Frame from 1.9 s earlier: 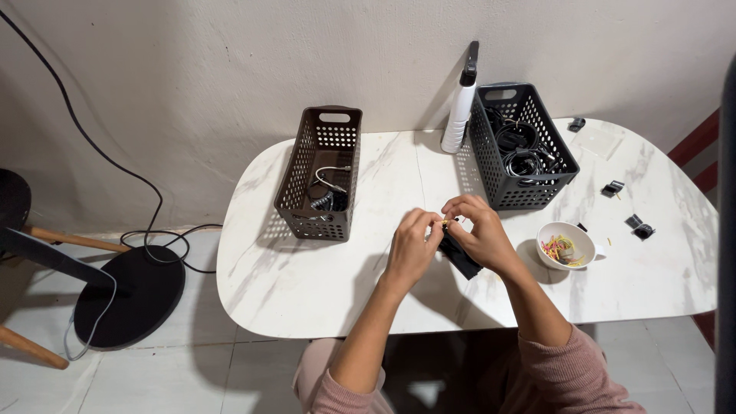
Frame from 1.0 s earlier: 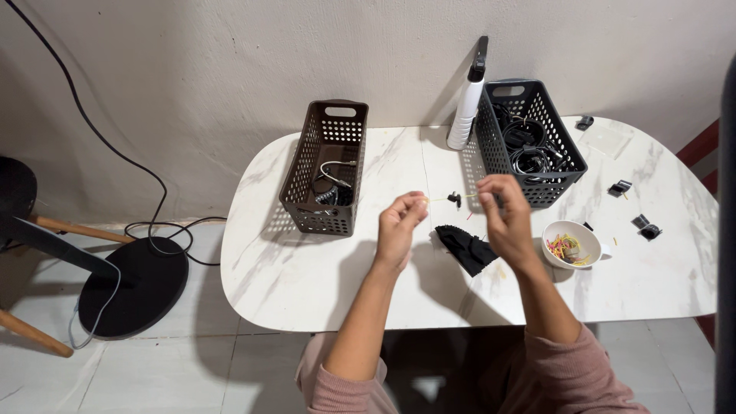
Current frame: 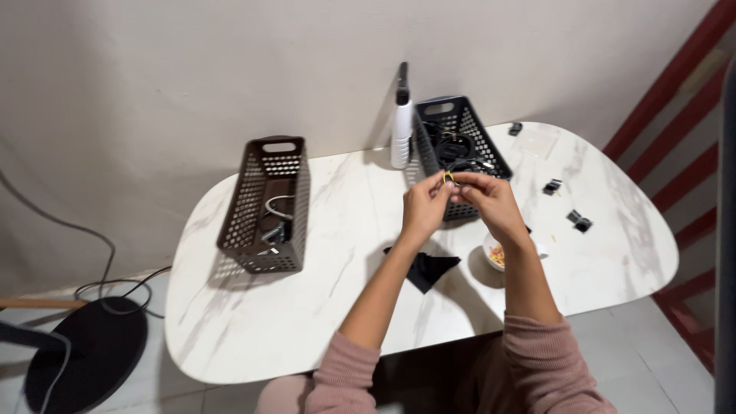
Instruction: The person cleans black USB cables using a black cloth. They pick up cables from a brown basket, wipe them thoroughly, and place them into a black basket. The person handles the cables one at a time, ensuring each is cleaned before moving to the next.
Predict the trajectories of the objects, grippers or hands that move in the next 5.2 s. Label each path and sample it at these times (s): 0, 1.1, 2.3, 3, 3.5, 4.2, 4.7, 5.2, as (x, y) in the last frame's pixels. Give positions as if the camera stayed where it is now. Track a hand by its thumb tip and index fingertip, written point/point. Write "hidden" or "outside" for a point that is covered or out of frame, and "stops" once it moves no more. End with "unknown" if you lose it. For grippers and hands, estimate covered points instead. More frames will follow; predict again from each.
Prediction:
brown perforated plastic basket: (267, 207) (267, 207) (295, 189) (285, 193) (285, 211) (276, 212) stops
black USB cable: hidden hidden hidden hidden (296, 213) (290, 204) (299, 204) (314, 194)
short black USB cable with silver plug: hidden hidden hidden hidden (297, 215) (290, 206) (297, 206) (312, 203)
left hand: (450, 183)/(443, 170) (329, 219)/(323, 201) (269, 244)/(254, 223) (265, 245)/(252, 228) (266, 231)/(260, 218) (291, 216)/(269, 202) (279, 213)/(264, 208) (268, 213)/(267, 207)
right hand: (465, 189)/(453, 178) (377, 225)/(373, 211) (319, 241)/(322, 237) (311, 233)/(299, 215) (307, 204)/(293, 196) (303, 195)/(295, 181) (301, 202)/(300, 172) (314, 167)/(309, 167)

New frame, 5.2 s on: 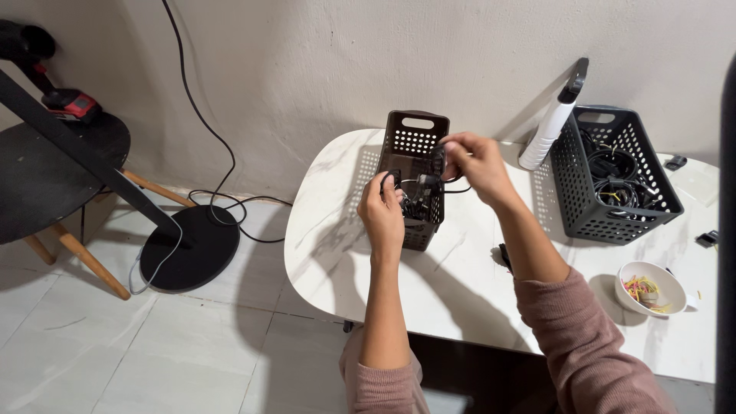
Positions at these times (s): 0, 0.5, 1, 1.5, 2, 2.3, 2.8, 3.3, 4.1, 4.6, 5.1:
brown perforated plastic basket: (411, 181) (411, 181) (411, 181) (404, 182) (403, 179) (391, 174) (375, 168) (366, 162) stops
black USB cable: (439, 173) (506, 140) (523, 133) (611, 116) (524, 175) (524, 198) (536, 221) (535, 225) (497, 231) (546, 204) (547, 194)
short black USB cable with silver plug: (435, 182) (488, 147) (503, 142) (595, 125) (507, 190) (504, 207) (520, 229) (519, 231) (486, 235) (448, 185) (452, 186)
left hand: (391, 179)/(389, 173) (409, 192)/(403, 167) (418, 197)/(417, 185) (401, 197)/(402, 198) (448, 208)/(436, 188) (423, 185)/(415, 186) (391, 178)/(390, 187) (379, 171)/(373, 172) (484, 221)/(491, 226) (436, 196)/(443, 197) (438, 194)/(448, 192)
right hand: (447, 146)/(440, 145) (545, 116)/(531, 116) (574, 106)/(561, 102) (647, 87)/(632, 84) (538, 148)/(527, 147) (543, 172)/(530, 171) (562, 200)/(549, 198) (559, 203)/(547, 199) (513, 216)/(501, 216) (581, 207)/(572, 204) (590, 204)/(581, 200)

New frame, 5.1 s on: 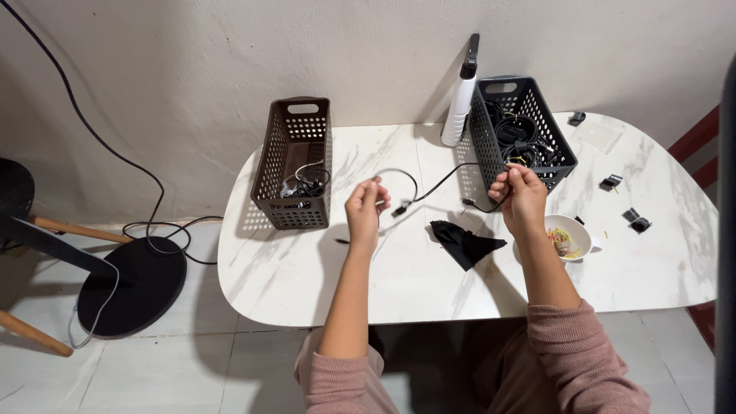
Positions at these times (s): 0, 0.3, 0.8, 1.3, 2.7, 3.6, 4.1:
black cloth: (465, 244) (465, 244) (465, 244) (465, 244) (450, 200) stops
black USB cable: (477, 166) (488, 176) (456, 180) (453, 194) (441, 213) stops
short black USB cable with silver plug: (383, 174) (380, 177) (371, 245) stops
left hand: (373, 184)/(383, 180) (368, 189)/(375, 183) (457, 225)/(453, 212) (426, 200)/(427, 197) (443, 212)/(450, 205) stops
right hand: (515, 169)/(507, 166) (516, 171)/(511, 167) (478, 182)/(471, 176) (474, 186)/(466, 186) (459, 203)/(447, 189) stops

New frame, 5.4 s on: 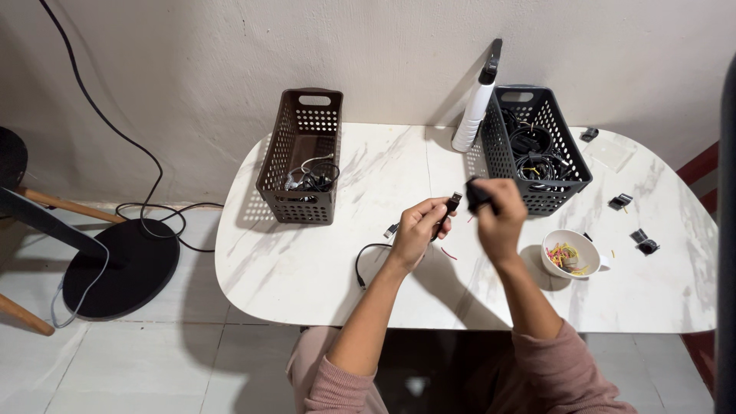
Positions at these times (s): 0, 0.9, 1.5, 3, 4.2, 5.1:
black cloth: (478, 195) (469, 203) (453, 219) (449, 228) (447, 228) (449, 236)
black USB cable: (443, 219) (440, 215) (438, 215) (445, 239) (429, 228) (439, 233)
right hand: (481, 199)/(478, 184) (475, 212)/(464, 193) (467, 217)/(457, 200) (442, 223)/(435, 228) (441, 225)/(433, 229) (443, 231)/(439, 239)

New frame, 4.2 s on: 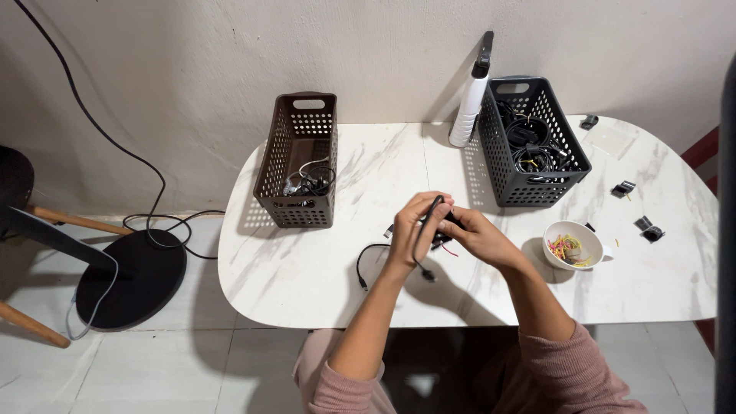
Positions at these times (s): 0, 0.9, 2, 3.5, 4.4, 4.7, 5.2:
black cloth: (444, 227) (446, 235) (460, 201) (463, 202) (463, 190) (486, 145) (473, 163)
black USB cable: (425, 228) (436, 233) (428, 242) (452, 231) (453, 221) (456, 201) (459, 206)
left hand: (444, 205)/(449, 203) (435, 199)/(443, 198) (438, 202)/(441, 195) (446, 215)/(450, 197) (448, 204)/(451, 180) (466, 161)/(471, 147) (467, 168)/(475, 157)
right hand: (438, 224)/(430, 228) (440, 230)/(437, 238) (462, 208)/(448, 190) (466, 205)/(457, 190) (467, 196)/(458, 175) (482, 148)/(479, 130) (483, 170)/(471, 147)

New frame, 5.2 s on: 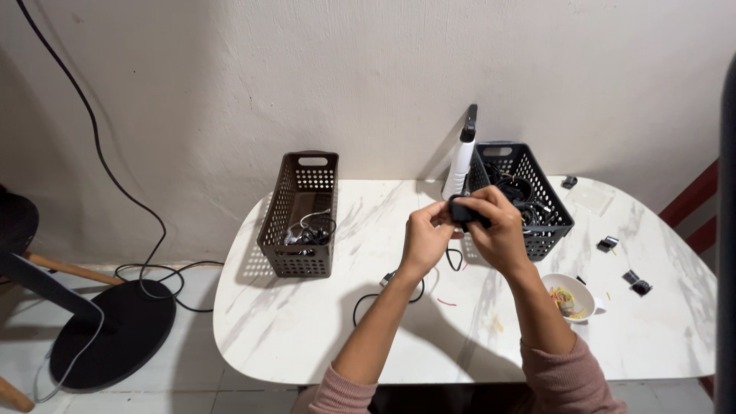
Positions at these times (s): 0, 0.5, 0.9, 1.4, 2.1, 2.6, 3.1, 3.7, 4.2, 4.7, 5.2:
black cloth: (465, 212) (477, 215) (462, 228) (472, 222) (477, 213) (471, 221) (476, 217) (494, 214) (492, 208) (467, 221) (483, 221)
black USB cable: (453, 251) (456, 263) (451, 264) (453, 266) (455, 265) (452, 265) (454, 268) (458, 263) (442, 292) (434, 295) (444, 277)
left hand: (460, 216)/(466, 207) (463, 227)/(469, 220) (455, 227)/(460, 216) (461, 226)/(466, 219) (461, 227)/(465, 218) (457, 223)/(463, 214) (461, 227)/(465, 219) (464, 227)/(468, 217) (462, 227)/(470, 227) (457, 229)/(464, 236) (459, 220)/(468, 214)
right hand: (473, 218)/(462, 198) (479, 218)/(470, 203) (471, 231)/(460, 214) (479, 224)/(469, 207) (479, 220)/(470, 202) (474, 226)/(464, 210) (479, 221)/(470, 205) (489, 207)/(481, 194) (487, 205)/(480, 202) (471, 229)/(462, 208) (483, 213)/(476, 202)

